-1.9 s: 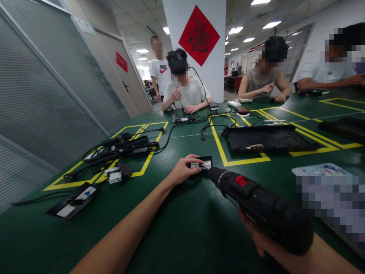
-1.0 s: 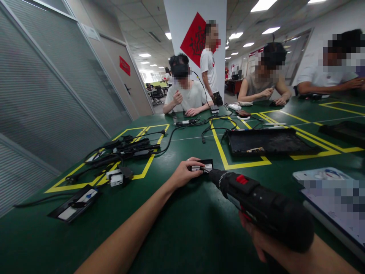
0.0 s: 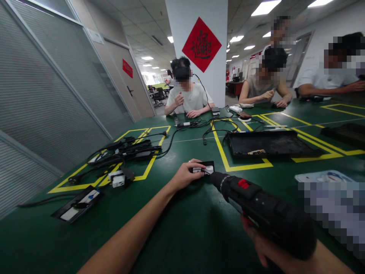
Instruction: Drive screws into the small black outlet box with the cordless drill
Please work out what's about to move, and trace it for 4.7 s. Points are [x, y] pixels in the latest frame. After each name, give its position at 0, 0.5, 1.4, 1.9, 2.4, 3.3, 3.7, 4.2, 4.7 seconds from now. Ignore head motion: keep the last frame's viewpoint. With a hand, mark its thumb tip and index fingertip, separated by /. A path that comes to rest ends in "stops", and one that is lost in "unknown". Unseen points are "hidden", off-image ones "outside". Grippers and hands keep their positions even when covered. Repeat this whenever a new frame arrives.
right hand: [243, 233]/[243, 230] [248, 234]/[245, 229] [249, 227]/[243, 228] stops

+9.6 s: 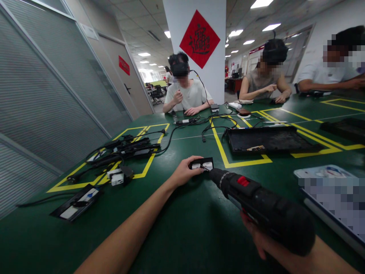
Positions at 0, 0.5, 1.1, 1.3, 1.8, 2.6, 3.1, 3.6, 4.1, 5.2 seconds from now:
left hand: [203, 171]/[204, 159] [203, 170]/[204, 159] [203, 170]/[204, 159] [203, 170]/[204, 159] [203, 170]/[204, 159] [203, 172]/[206, 165] stops
right hand: [247, 229]/[243, 224] [248, 232]/[243, 226] [246, 230]/[246, 231] [248, 232]/[247, 231] [246, 232]/[246, 230] [235, 226]/[241, 229] [240, 230]/[239, 223] [241, 226]/[239, 221] [239, 227]/[240, 226] [240, 229]/[240, 224]

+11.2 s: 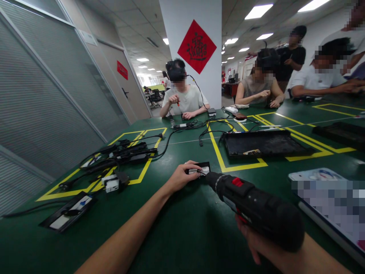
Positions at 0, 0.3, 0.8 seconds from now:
right hand: [242, 240]/[249, 245] [243, 238]/[252, 248] [239, 232]/[246, 245]

